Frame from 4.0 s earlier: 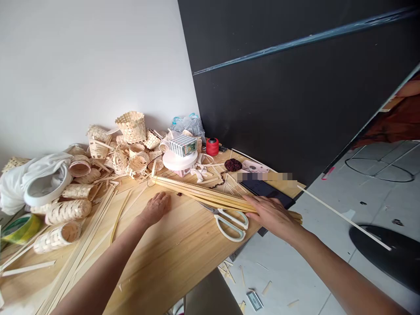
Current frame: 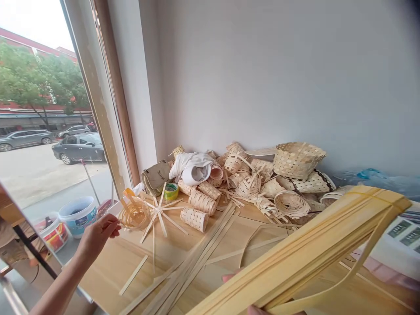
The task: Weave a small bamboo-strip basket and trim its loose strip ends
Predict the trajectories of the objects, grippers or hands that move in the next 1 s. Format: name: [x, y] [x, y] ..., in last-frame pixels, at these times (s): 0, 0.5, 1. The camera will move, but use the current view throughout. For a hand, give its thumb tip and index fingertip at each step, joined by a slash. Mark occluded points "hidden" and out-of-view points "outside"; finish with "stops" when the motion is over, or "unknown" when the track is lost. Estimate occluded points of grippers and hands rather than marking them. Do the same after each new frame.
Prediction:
small unfinished open-weave bamboo basket: [135, 214] [206, 110] hidden
left hand: [119, 221]/[118, 225] [202, 118]/[194, 112] [164, 220]/[173, 215]

